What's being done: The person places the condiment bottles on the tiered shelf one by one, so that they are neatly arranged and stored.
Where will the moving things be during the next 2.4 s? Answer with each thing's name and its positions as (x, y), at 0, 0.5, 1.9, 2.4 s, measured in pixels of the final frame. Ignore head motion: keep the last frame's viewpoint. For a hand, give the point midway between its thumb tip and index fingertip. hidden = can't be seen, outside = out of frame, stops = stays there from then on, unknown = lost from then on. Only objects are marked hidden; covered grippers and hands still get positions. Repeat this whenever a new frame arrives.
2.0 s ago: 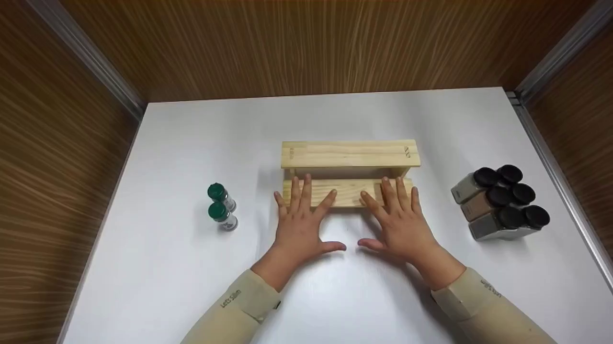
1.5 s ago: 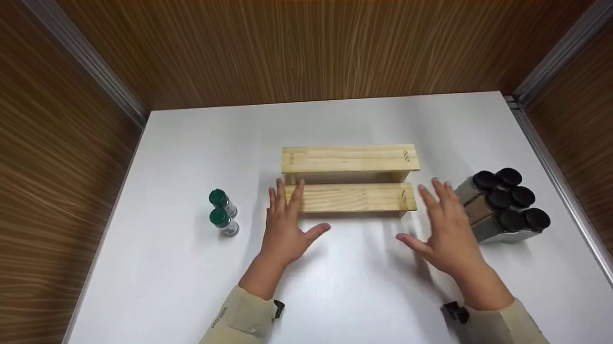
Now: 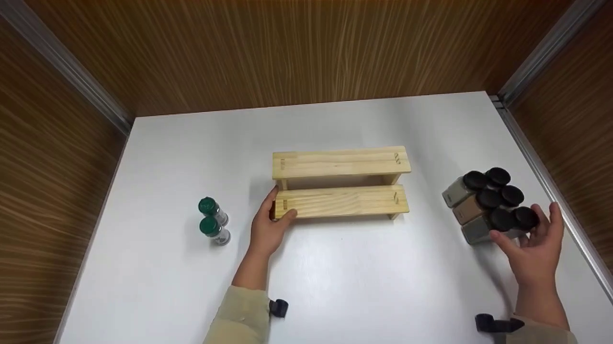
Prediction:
black-capped jar of brown spice: (516, 225) (518, 224) (508, 248) (520, 233)
right hand: (527, 216) (516, 219) (510, 243) (523, 230)

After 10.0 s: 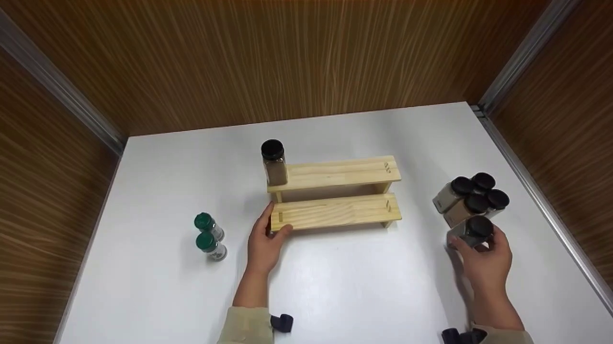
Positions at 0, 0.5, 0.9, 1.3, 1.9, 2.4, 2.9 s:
black-capped jar of green herbs: (469, 233) (456, 225) (436, 207) (415, 188) (387, 170) (359, 167) (334, 161)
right hand: (471, 228) (456, 220) (436, 203) (413, 185) (384, 168) (359, 165) (335, 157)

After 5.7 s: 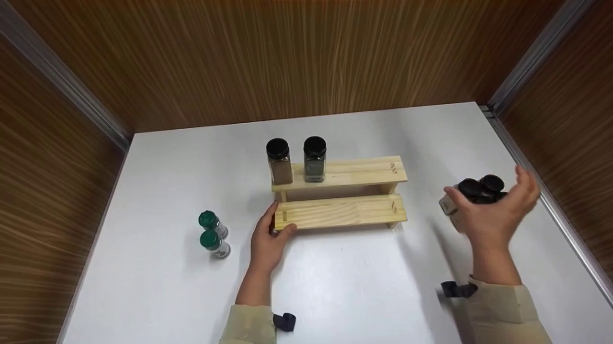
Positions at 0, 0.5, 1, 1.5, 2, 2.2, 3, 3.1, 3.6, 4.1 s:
black-capped jar of gray powder: hidden (500, 208) (500, 208) (499, 214) (499, 219) (499, 220) (519, 222) (522, 219) (504, 193) (461, 172)
right hand: (486, 174) (518, 198) (500, 205) (492, 209) (494, 216) (497, 217) (517, 220) (520, 214) (504, 188) (461, 168)

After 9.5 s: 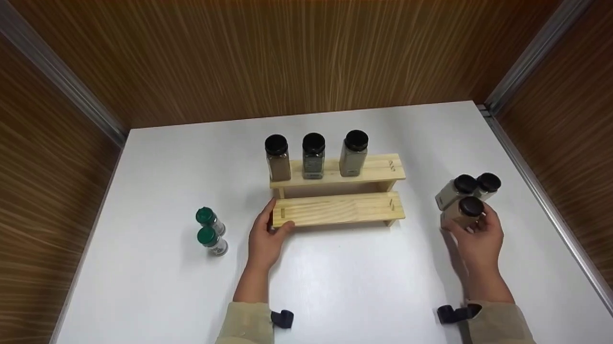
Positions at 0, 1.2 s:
black-capped jar of tan powder: (462, 214) (426, 173)
right hand: (462, 208) (427, 170)

